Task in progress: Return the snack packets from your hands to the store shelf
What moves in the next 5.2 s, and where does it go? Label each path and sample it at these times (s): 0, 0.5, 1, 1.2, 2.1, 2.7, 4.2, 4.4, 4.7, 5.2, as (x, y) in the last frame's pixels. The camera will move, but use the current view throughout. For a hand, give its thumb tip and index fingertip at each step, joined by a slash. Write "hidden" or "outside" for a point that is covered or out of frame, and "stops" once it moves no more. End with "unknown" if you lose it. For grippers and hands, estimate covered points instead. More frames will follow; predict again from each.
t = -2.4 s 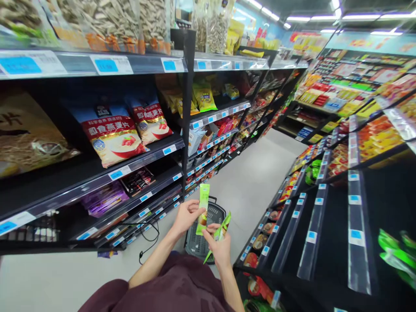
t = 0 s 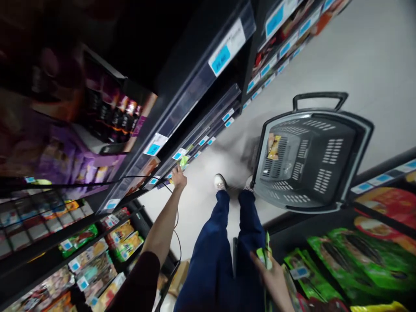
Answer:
green snack stick packet: (183, 163) (187, 152) (189, 149) (189, 150) (189, 150) (189, 150) hidden hidden hidden hidden
green snack stick packet: (263, 264) (266, 259) (258, 253) (248, 234) (248, 203) (242, 198) (187, 164) (177, 164) hidden hidden
green snack stick packet: (268, 256) (272, 236) (263, 231) (258, 217) (280, 207) (257, 205) (242, 196) (250, 195) (248, 196) (240, 190)
left hand: (181, 174)/(178, 164) (181, 166)/(179, 160) (185, 163)/(180, 155) (204, 180)/(199, 170) (237, 203)/(241, 202) (234, 183)/(241, 186) (187, 174)/(186, 165) (178, 172)/(176, 164) (181, 164)/(180, 162) (211, 176)/(211, 171)
right hand: (251, 251)/(260, 261) (255, 237)/(260, 244) (248, 233)/(253, 240) (248, 215)/(246, 222) (264, 202)/(265, 203) (245, 200)/(243, 200) (239, 199)/(240, 200) (245, 201)/(247, 203) (242, 201)/(244, 204) (239, 189)/(238, 194)

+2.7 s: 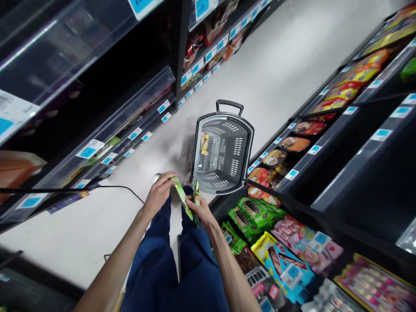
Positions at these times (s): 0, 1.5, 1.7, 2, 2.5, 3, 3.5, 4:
green snack stick packet: (183, 198) (109, 168) (89, 169) hidden hidden hidden hidden hidden
green snack stick packet: (197, 201) (183, 195) (190, 193) (188, 194) (180, 189) (173, 187) (160, 187) (169, 181)
left hand: (173, 182)/(181, 184) (108, 183)/(107, 169) (90, 181)/(87, 169) (98, 169)/(96, 165) (147, 179)/(147, 173) (169, 195)/(169, 193) (156, 171)/(155, 174) (172, 183)/(167, 175)
right hand: (185, 199)/(184, 199) (179, 200)/(181, 201) (185, 200)/(187, 202) (183, 201)/(184, 204) (179, 188)/(178, 194) (172, 185)/(174, 187) (165, 197)/(170, 194) (166, 194)/(169, 196)

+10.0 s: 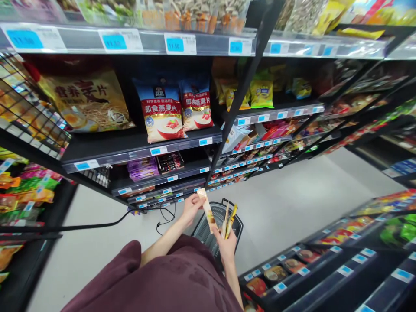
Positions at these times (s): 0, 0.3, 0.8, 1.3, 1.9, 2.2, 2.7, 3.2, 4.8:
beige snack stick packet: (207, 210) (209, 211) (211, 213) (205, 213) (205, 214) (205, 218) (202, 218) (199, 218) (185, 193)
beige snack stick packet: (225, 222) (227, 223) (229, 225) (223, 225) (218, 223) (215, 224) (215, 222) (214, 221) (192, 261)
yellow snack stick packet: (231, 221) (233, 222) (235, 225) (229, 224) (223, 223) (220, 222) (219, 221) (219, 220) (194, 264)
left hand: (207, 198)/(205, 199) (207, 200)/(205, 201) (210, 209)/(215, 207) (211, 213)/(208, 209) (208, 213)/(206, 214) (208, 214)/(211, 213) (205, 209)/(209, 212) (200, 206)/(203, 208) (184, 198)/(185, 193)
right hand: (213, 227)/(220, 231) (216, 227)/(219, 229) (217, 229)/(221, 232) (212, 232)/(213, 231) (210, 229)/(212, 233) (205, 231)/(209, 233) (202, 231)/(206, 231) (201, 231)/(206, 233) (189, 260)/(186, 269)

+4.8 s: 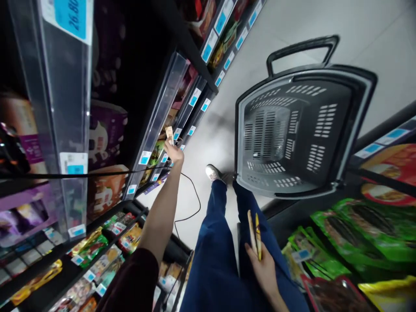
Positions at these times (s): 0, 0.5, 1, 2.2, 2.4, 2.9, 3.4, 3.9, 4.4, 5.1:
beige snack stick packet: (252, 233) (248, 220) (249, 190) (218, 158) (191, 133) hidden hidden hidden hidden hidden
yellow snack stick packet: (258, 237) (255, 224) (257, 196) (233, 181) (239, 184) (242, 185) (236, 175) (232, 174) (230, 163) (216, 167)
right hand: (247, 244)/(249, 248) (241, 229)/(243, 231) (249, 199)/(246, 209) (227, 188)/(228, 193) (233, 191)/(234, 195) (238, 188)/(237, 192) (235, 180)/(235, 182) (238, 178)/(243, 174) (223, 147)/(228, 153) (208, 166)/(217, 156)

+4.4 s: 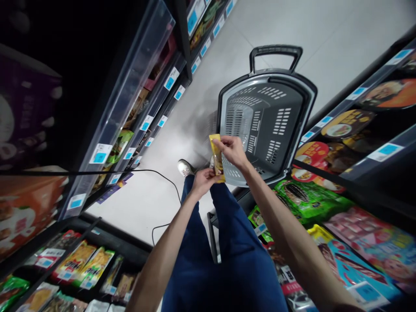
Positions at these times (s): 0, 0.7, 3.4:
yellow snack stick packet: (217, 158) (201, 163) hidden
left hand: (224, 178)/(218, 175) (203, 182)/(201, 182) (106, 181)/(109, 182)
right hand: (213, 140)/(216, 147) (194, 163)/(201, 151) (179, 194)/(183, 191)

